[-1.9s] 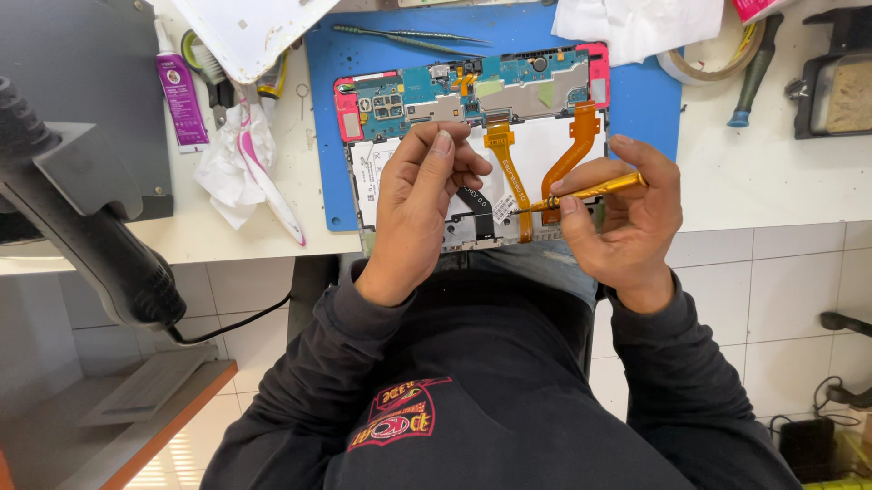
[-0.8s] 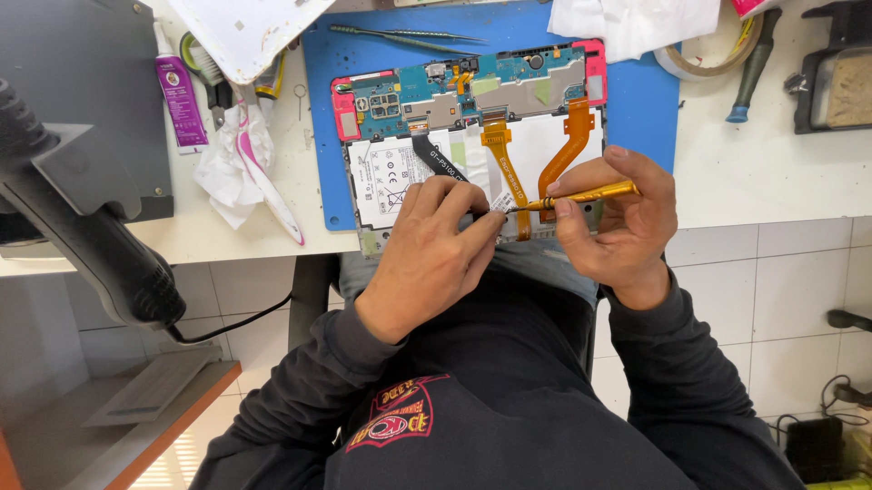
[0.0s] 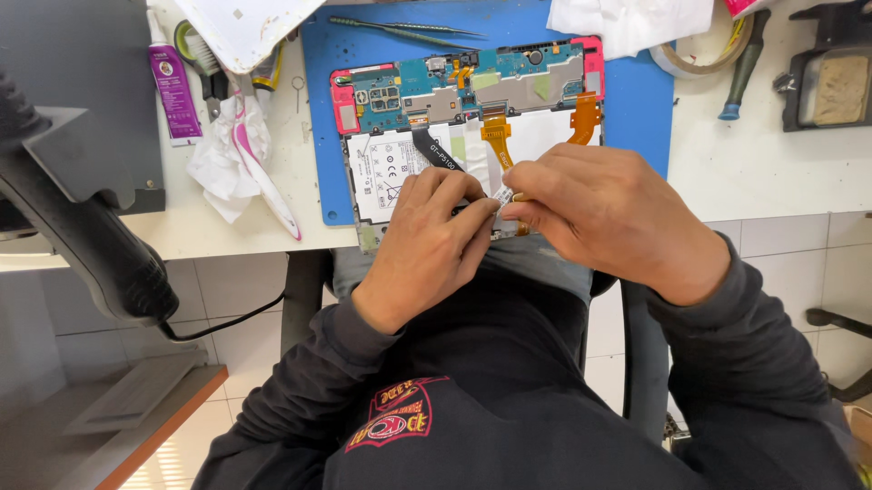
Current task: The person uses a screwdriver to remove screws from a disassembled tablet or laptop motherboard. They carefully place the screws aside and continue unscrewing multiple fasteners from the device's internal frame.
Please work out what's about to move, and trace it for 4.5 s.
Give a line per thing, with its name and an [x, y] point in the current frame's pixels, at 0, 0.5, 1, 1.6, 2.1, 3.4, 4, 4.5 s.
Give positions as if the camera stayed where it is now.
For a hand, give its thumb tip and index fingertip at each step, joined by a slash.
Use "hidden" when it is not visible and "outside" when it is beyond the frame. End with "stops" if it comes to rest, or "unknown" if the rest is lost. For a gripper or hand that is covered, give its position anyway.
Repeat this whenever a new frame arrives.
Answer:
gold precision screwdriver: [519, 197] hidden hidden hidden hidden [680, 109] [744, 111] [722, 110]
left hand: [495, 213]/[491, 207] [495, 213]/[491, 209] [494, 214]/[494, 207] [493, 213]/[500, 205] [495, 213]/[488, 207] [565, 163]/[570, 162] [610, 136]/[604, 147] [598, 132]/[599, 144]
right hand: [508, 205]/[518, 190] [520, 210]/[536, 211] [519, 202]/[553, 210] [526, 205]/[475, 174] [532, 213]/[504, 201] [620, 118]/[743, 35] [694, 105]/[811, 64] [681, 103]/[790, 64]

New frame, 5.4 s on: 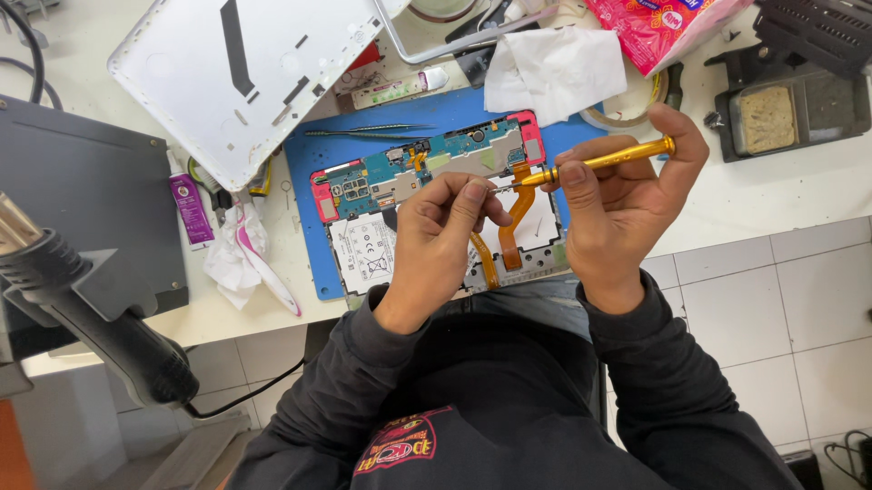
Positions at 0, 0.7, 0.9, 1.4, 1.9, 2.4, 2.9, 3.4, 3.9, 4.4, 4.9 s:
gold precision screwdriver: [593, 163] [608, 172] [609, 167] [607, 164] [660, 198] [653, 219] [647, 221] [609, 221] [593, 215] stops
left hand: [479, 185]/[495, 196] [494, 185]/[503, 201] [496, 181]/[508, 205] [487, 180]/[516, 194] [524, 213]/[542, 218] [539, 224]/[551, 220] [542, 227]/[551, 224] [542, 220]/[556, 216] [540, 224]/[553, 220] [544, 235]/[551, 225] [545, 235]/[551, 225]
right hand: [568, 160]/[646, 120] [578, 165]/[667, 133] [582, 161]/[667, 127] [588, 156]/[656, 124] [640, 185]/[716, 163] [627, 206]/[703, 185] [618, 209]/[692, 187] [578, 221]/[608, 191] [579, 220]/[586, 189] [580, 218]/[586, 182] [575, 221]/[584, 181]

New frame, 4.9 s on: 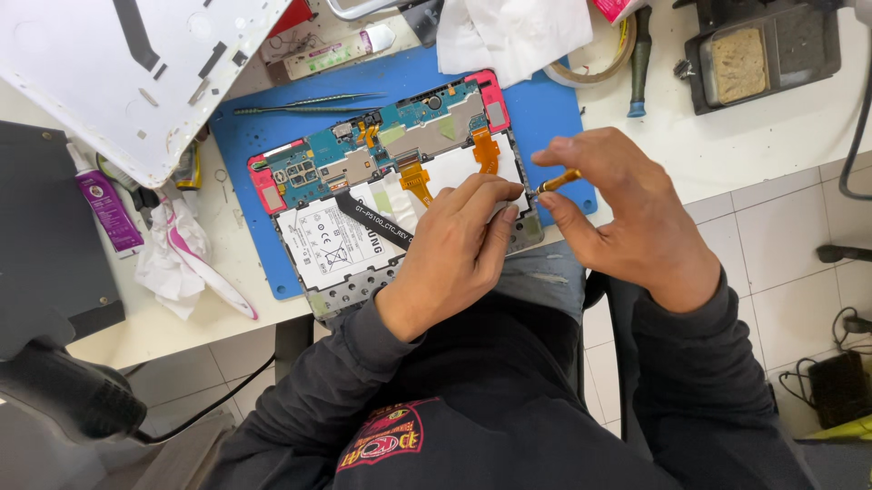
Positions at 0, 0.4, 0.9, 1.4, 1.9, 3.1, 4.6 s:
gold precision screwdriver: [561, 180] [560, 187] [567, 175] [561, 190] [560, 186] [598, 150] [569, 154]
left hand: [513, 211]/[520, 198] [515, 217]/[522, 200] [516, 224]/[521, 206] [493, 203]/[494, 179] [497, 204]/[490, 152] [490, 209]/[466, 141] [475, 196]/[484, 206]
right hand: [544, 193]/[551, 150] [549, 192]/[557, 167] [545, 187]/[565, 140] [539, 191]/[554, 173] [542, 190]/[556, 162] [569, 153]/[637, 84] [551, 150]/[608, 100]

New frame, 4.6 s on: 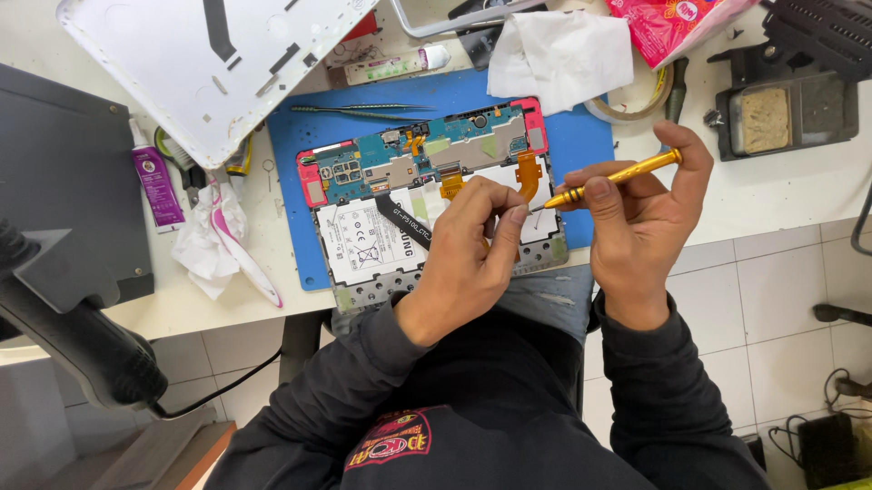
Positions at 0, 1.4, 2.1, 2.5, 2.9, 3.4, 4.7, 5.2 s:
gold precision screwdriver: [609, 180] [627, 185] [626, 186] [624, 182] [627, 167] [665, 152] [634, 160] [583, 156]
left hand: [516, 208]/[521, 219] [506, 204]/[511, 227] [507, 203]/[513, 226] [501, 197]/[519, 220] [476, 189]/[517, 201] [556, 234]/[544, 209] stops
right hand: [593, 174]/[651, 134] [615, 178]/[688, 135] [607, 177]/[689, 140] [610, 172]/[684, 136] [624, 157]/[683, 116] [658, 136]/[728, 113] [608, 150]/[681, 122] [575, 160]/[582, 122]

